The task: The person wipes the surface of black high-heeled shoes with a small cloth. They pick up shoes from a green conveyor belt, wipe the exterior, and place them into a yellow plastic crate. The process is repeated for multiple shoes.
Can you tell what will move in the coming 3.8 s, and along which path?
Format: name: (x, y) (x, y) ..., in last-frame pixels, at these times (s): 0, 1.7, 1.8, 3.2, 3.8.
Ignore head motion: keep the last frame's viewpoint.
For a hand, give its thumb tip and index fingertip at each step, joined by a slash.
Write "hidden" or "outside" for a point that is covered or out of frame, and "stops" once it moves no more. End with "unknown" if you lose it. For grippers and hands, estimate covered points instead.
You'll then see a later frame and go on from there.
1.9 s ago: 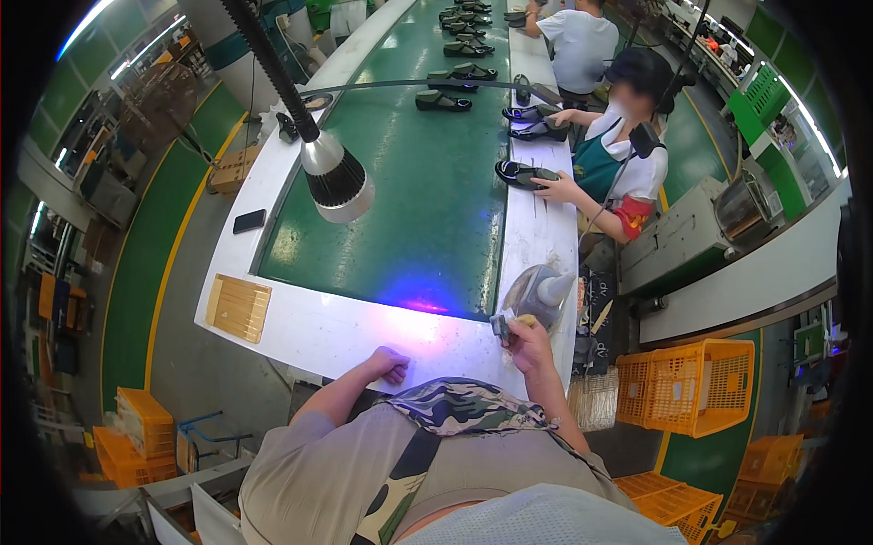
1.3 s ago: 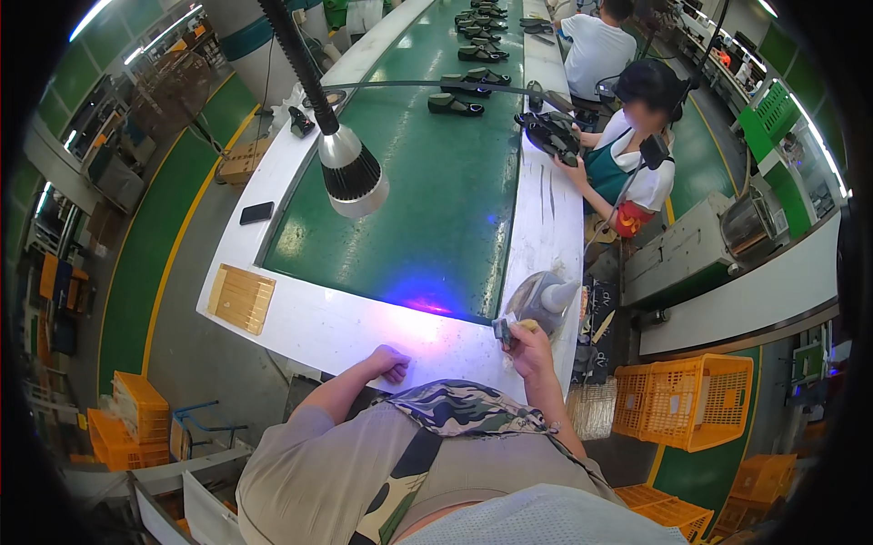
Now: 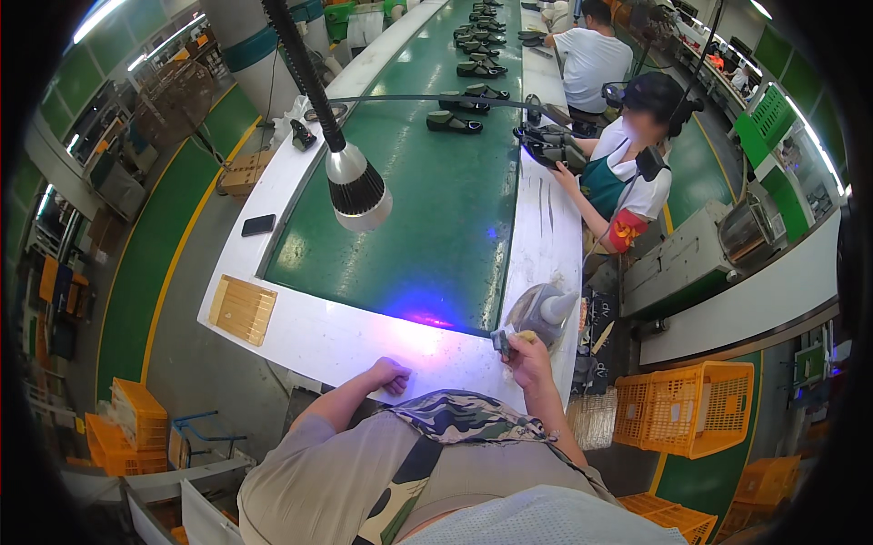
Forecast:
black patent shoe on green last: (548, 151) (548, 151) (548, 151) (449, 226) (451, 243)
left hand: (410, 371)/(405, 380) (408, 372)/(404, 380) (408, 372)/(404, 380) (449, 226)/(445, 247) (446, 278)/(449, 263)

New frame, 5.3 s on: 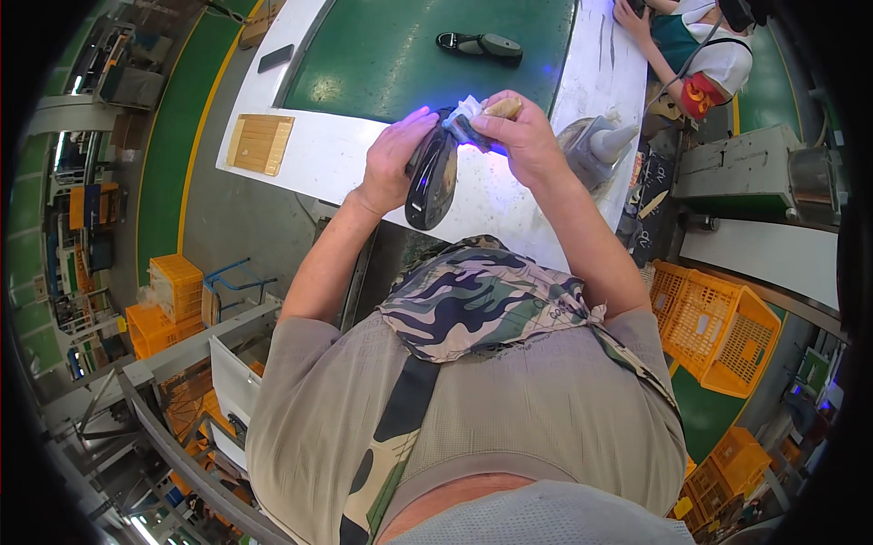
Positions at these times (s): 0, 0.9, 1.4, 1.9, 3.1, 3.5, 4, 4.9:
small wooden-handled brush wrapped with cloth: (475, 119) (470, 91) (436, 161) (423, 217) (322, 279) (316, 276) (345, 261) (567, 205)
black patent shoe on green last: (432, 174) (416, 225) (394, 268) (360, 283) (235, 378) (263, 399) (289, 446) hidden
left hand: (437, 156)/(433, 118) (431, 219)/(439, 182) (415, 221)/(428, 191) (385, 214)/(402, 201) (296, 316)/(293, 301) (295, 364)/(297, 357) (302, 436)/(307, 436) (426, 134)/(427, 146)
right hand: (478, 119)/(486, 112) (473, 100)/(486, 91) (443, 166)/(455, 153) (431, 221)/(439, 206) (324, 281)/(324, 271) (316, 276)/(316, 269) (344, 261)/(347, 253) (573, 202)/(578, 203)

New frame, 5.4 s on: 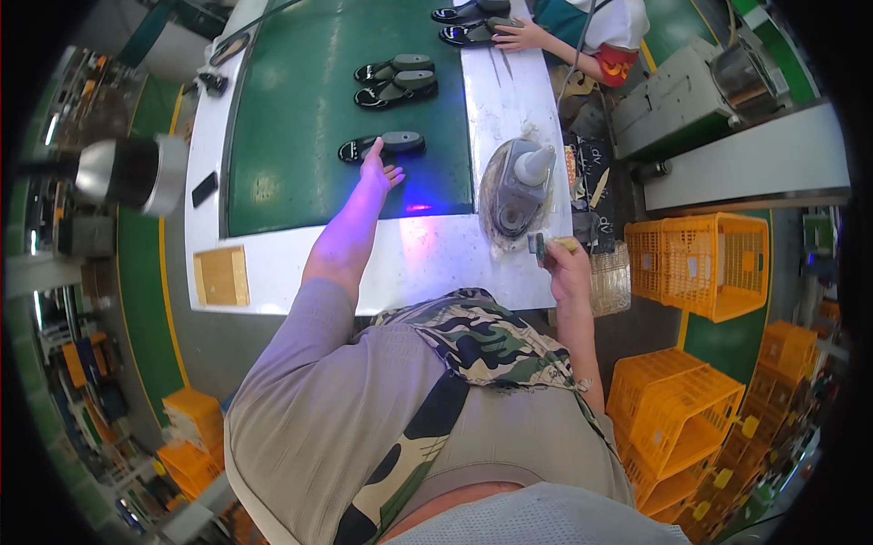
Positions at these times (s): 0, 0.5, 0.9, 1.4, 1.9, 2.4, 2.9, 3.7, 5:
small wooden-handled brush wrapped with cloth: (543, 247) (523, 244) (492, 182) (383, 184) (385, 251) (360, 255) (330, 336) (316, 399) (332, 379)
black patent shoe on green last: (382, 147) (379, 142) (335, 174) (357, 297) (377, 304) (381, 323) (337, 383) (314, 439) (372, 508)
left hand: (380, 138)/(380, 157) (380, 141)/(384, 139) (363, 195)/(359, 161) (357, 256)/(343, 240) (371, 282)/(354, 260) (402, 341)/(377, 299) (349, 377)/(344, 347) (309, 435)/(306, 418) (371, 512)/(372, 508)
right hand: (549, 243)/(555, 242) (529, 238)/(536, 239) (493, 179)/(500, 177) (387, 188)/(396, 175) (390, 255)/(394, 238) (368, 264)/(375, 245) (338, 338)/(336, 321) (319, 399)/(317, 389) (332, 381)/(331, 374)

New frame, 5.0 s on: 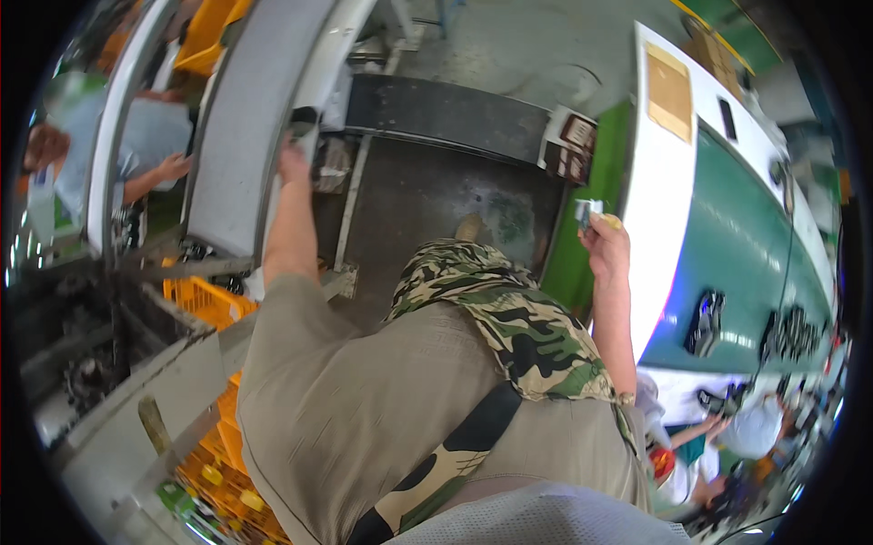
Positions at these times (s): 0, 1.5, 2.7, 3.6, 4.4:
small wooden-handled brush wrapped with cloth: (592, 214) (621, 392) (608, 399) (706, 379) (708, 388)
black patent shoe on green last: (698, 324) (698, 324) (701, 343) (700, 372) (690, 354)
left hand: (295, 130)/(297, 129) (696, 312)/(675, 290) (690, 336)/(695, 335) (699, 354)/(717, 365) (678, 338)/(702, 345)
right hand: (592, 216)/(597, 217) (615, 396)/(617, 397) (606, 403)/(602, 404) (704, 381)/(704, 387) (706, 391)/(707, 395)

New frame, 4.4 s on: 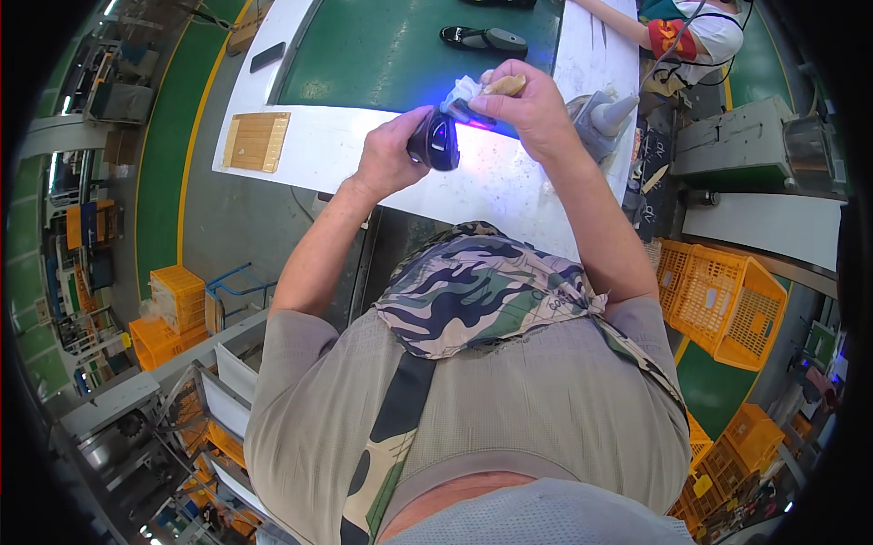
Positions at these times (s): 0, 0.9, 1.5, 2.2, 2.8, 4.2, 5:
small wooden-handled brush wrapped with cloth: (471, 98) (435, 142) (412, 218) (351, 267) (336, 287) (414, 196) (554, 147)
black patent shoe on green last: (435, 140) (423, 190) (374, 232) (314, 316) (331, 386) hidden hidden
left hand: (432, 151)/(432, 109) (422, 209)/(432, 180) (371, 235)/(379, 213) (320, 320)/(316, 302) (330, 386)/(329, 383) (364, 340)/(360, 339) (427, 129)/(433, 138)
right hand: (476, 101)/(490, 90) (441, 145)/(451, 131) (420, 222)/(422, 202) (356, 270)/(356, 258) (336, 287)/(336, 281) (412, 189)/(417, 187) (560, 148)/(566, 148)

